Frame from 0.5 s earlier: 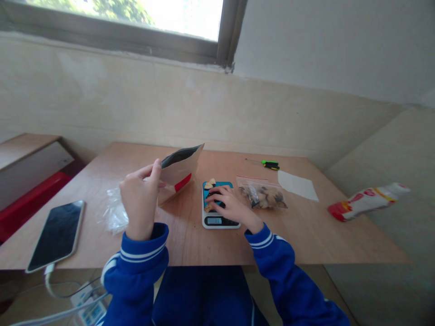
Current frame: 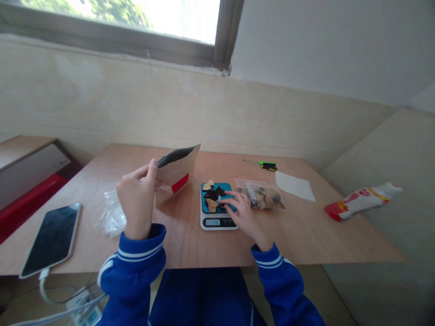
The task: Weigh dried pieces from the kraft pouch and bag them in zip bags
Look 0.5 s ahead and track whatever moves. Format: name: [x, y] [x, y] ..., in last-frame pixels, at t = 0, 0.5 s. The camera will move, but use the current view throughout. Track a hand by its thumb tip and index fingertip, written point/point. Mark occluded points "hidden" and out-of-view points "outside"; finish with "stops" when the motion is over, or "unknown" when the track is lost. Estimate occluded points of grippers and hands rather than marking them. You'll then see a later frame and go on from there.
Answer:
right hand: [226, 205]/[219, 204] [245, 223]/[237, 220]

